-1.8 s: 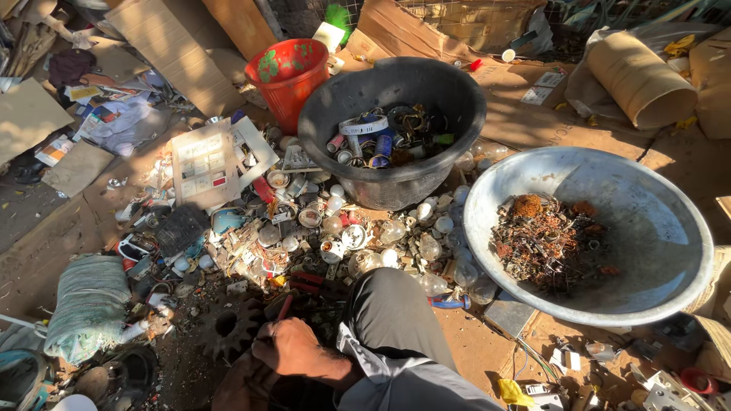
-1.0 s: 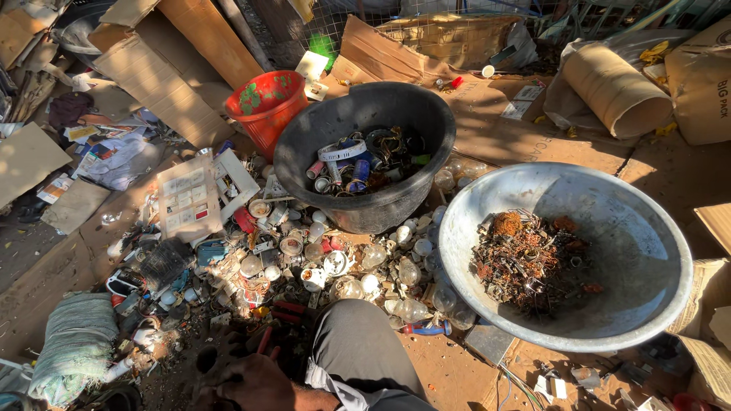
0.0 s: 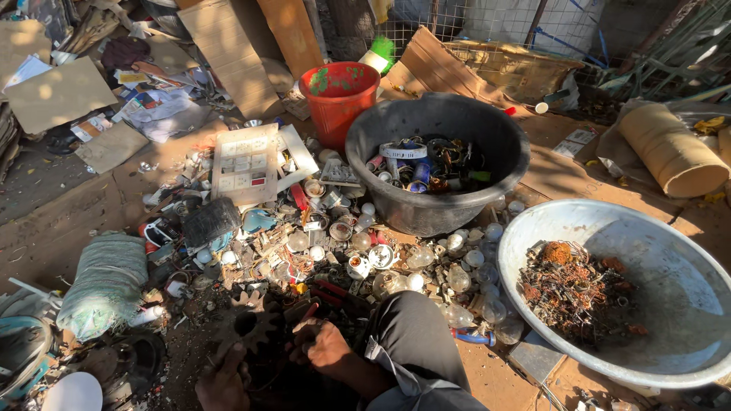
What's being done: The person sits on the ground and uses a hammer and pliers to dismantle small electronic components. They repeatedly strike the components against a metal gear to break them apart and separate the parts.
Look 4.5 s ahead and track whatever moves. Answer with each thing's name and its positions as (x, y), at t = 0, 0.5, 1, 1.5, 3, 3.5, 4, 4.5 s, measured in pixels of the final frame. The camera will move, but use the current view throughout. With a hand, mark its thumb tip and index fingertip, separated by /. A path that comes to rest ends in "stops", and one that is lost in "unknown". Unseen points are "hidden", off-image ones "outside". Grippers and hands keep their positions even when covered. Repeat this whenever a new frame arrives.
pliers with red and black handles: (306, 317) (302, 319) (281, 326) (282, 331) (302, 333) (311, 333) (324, 302) hidden
small dark electronic component: hidden hidden (253, 348) (258, 352) (225, 356) (211, 363) (215, 364) (240, 364)
left hand: (238, 349)/(237, 348) (245, 345)/(247, 341) (252, 352)/(255, 344) (257, 355)/(262, 349) (212, 349)/(224, 344) (215, 353)/(228, 354) (205, 356)/(218, 360) (229, 345)/(249, 343)
right hand: (300, 345)/(297, 343) (297, 349)/(297, 347) (280, 346)/(273, 340) (275, 351)/(269, 346) (256, 355)/(263, 353) (295, 366)/(307, 356) (341, 325)/(349, 313) (239, 386)/(239, 372)

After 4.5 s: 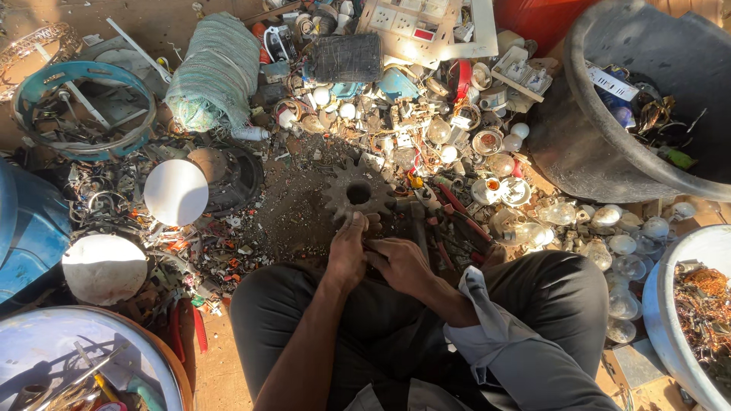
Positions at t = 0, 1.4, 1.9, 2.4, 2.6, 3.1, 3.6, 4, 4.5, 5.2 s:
metal hammer: (418, 225) (418, 225) (418, 225) (418, 225) (418, 225) (418, 225) (413, 230) (421, 226) (381, 211) (370, 216)
small dark electronic component: (364, 236) (358, 217) (399, 247) (397, 241) (399, 243) (377, 240) (343, 219) stops
left hand: (355, 212)/(373, 218) (358, 214)/(364, 217) (400, 246)/(403, 240) (392, 236)/(395, 237) (393, 233)/(400, 233) (358, 226)/(367, 225) (345, 224)/(344, 221) (349, 221)/(344, 220) stops
right hand: (364, 258)/(364, 245) (489, 132)/(482, 126) (405, 234)/(404, 239) (404, 234)/(399, 240) (407, 232)/(401, 236) (386, 249)/(385, 231) (407, 256)/(427, 234) (417, 234)/(413, 238) (385, 231)/(394, 225) (377, 236)/(387, 221)

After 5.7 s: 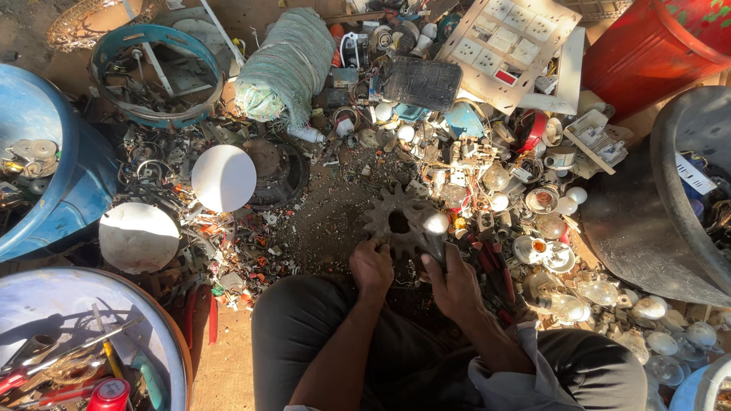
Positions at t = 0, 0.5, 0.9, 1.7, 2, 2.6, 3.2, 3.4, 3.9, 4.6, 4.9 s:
metal hammer: (434, 241) (414, 242) (409, 248) (406, 245) (445, 254) (435, 250) (427, 241) (421, 245) (417, 245) (424, 246) (425, 247)
left hand: (386, 244)/(382, 242) (367, 243)/(366, 242) (365, 246)/(364, 243) (374, 247)/(377, 243) (375, 247)/(378, 242) (377, 248)/(379, 255) (381, 240)/(379, 247) (384, 243)/(382, 245) (384, 241)/(384, 236) stops
right hand: (427, 260)/(436, 257) (416, 263)/(427, 263) (410, 268)/(424, 269) (405, 264)/(421, 269) (423, 269)/(426, 260) (420, 267)/(430, 258) (422, 260)/(427, 270) (418, 263)/(424, 274) (414, 265)/(423, 273) (415, 267)/(427, 267) (419, 267)/(429, 264)

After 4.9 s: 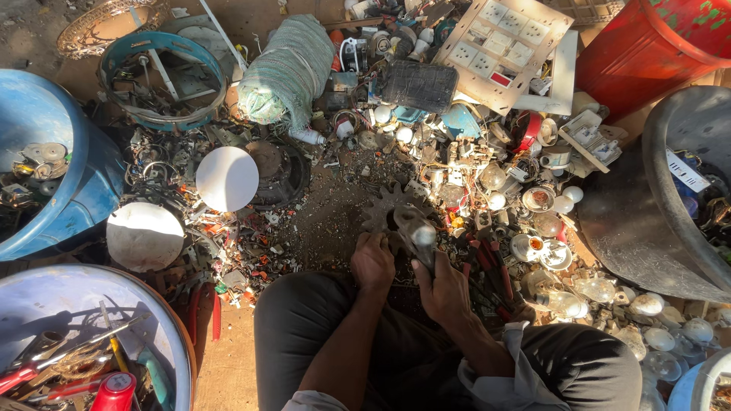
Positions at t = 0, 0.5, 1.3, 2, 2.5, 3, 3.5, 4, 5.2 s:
small dark electronic component: (380, 234) (380, 236) (377, 239) (377, 236) (403, 259) (396, 274) (431, 317) (427, 325) (405, 272)
left hand: (385, 239)/(383, 237) (385, 238)/(384, 239) (380, 238)/(379, 234) (380, 239)/(377, 231) (417, 260)/(413, 259) (412, 273)/(407, 275) (436, 309)/(438, 315) (424, 311)/(431, 315) (398, 261)/(413, 258)
right hand: (415, 265)/(425, 262) (416, 267)/(427, 260) (416, 268)/(424, 266) (445, 269)/(439, 262) (442, 275)/(434, 274) outside (488, 347)/(492, 327) (480, 346)/(483, 340) (413, 277)/(410, 275)

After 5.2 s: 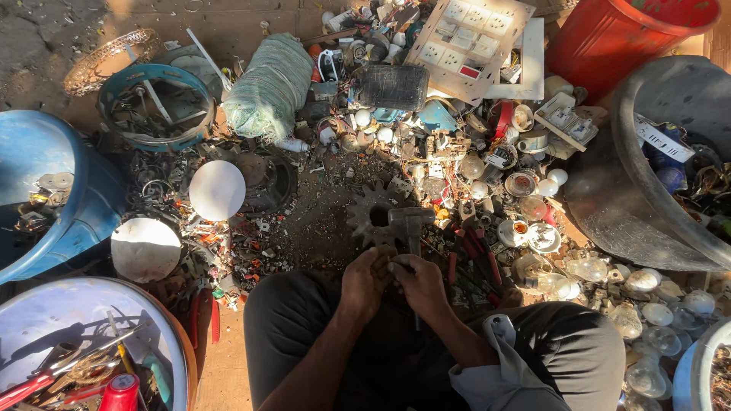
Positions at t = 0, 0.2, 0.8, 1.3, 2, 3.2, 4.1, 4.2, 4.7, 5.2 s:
pliers with red and black handles: hidden hidden (468, 230) (423, 273) (382, 273) (401, 271) hidden hidden hidden (377, 288)
small dark electronic component: (385, 263) (392, 260) (351, 248) (360, 239) (362, 239) (360, 251) hidden hidden hidden hidden
left hand: (376, 252)/(391, 249) (389, 255)/(397, 252) (349, 241)/(346, 236) (355, 231)/(360, 231) (360, 235)/(367, 237) (339, 237)/(355, 242) (665, 292)/(657, 292) (604, 285)/(601, 282) (304, 215)/(299, 218) (335, 218)/(336, 219)
right hand: (393, 267)/(391, 265) (394, 259)/(395, 263) (466, 237)/(471, 243) (437, 312)/(417, 273) (390, 310)/(389, 301) (399, 306)/(402, 282) (421, 322)/(427, 319) (425, 323)/(433, 324) (392, 310)/(403, 317) (390, 288)/(396, 279)

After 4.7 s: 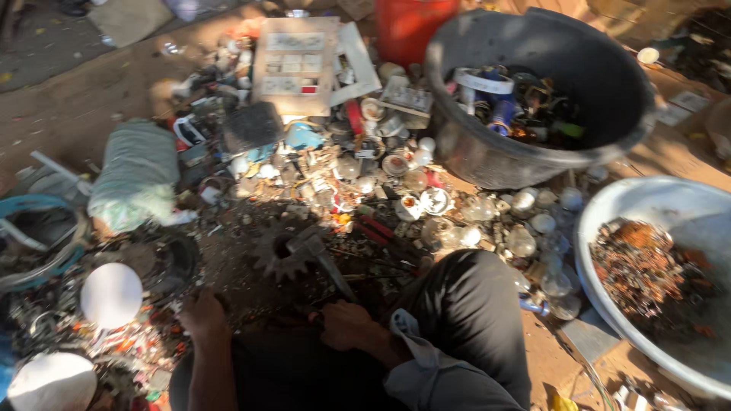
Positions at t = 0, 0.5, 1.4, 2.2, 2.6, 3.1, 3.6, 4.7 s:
flat metal plate component: hidden (232, 279) (262, 236) (259, 268) (127, 277) (164, 274) (246, 277) hidden
left hand: (208, 284)/(206, 289) (237, 273)/(240, 274) (260, 265)/(268, 258) (229, 302)/(229, 293) (149, 338)/(143, 331) (158, 321)/(155, 315) (232, 301)/(237, 285) (266, 273)/(263, 281)
right hand: (324, 334)/(336, 335) (311, 316)/(314, 305) (292, 249)/(291, 252) (281, 287)/(283, 287) (147, 285)/(144, 276) (173, 280)/(180, 276) (290, 282)/(284, 282) (321, 276)/(329, 260)

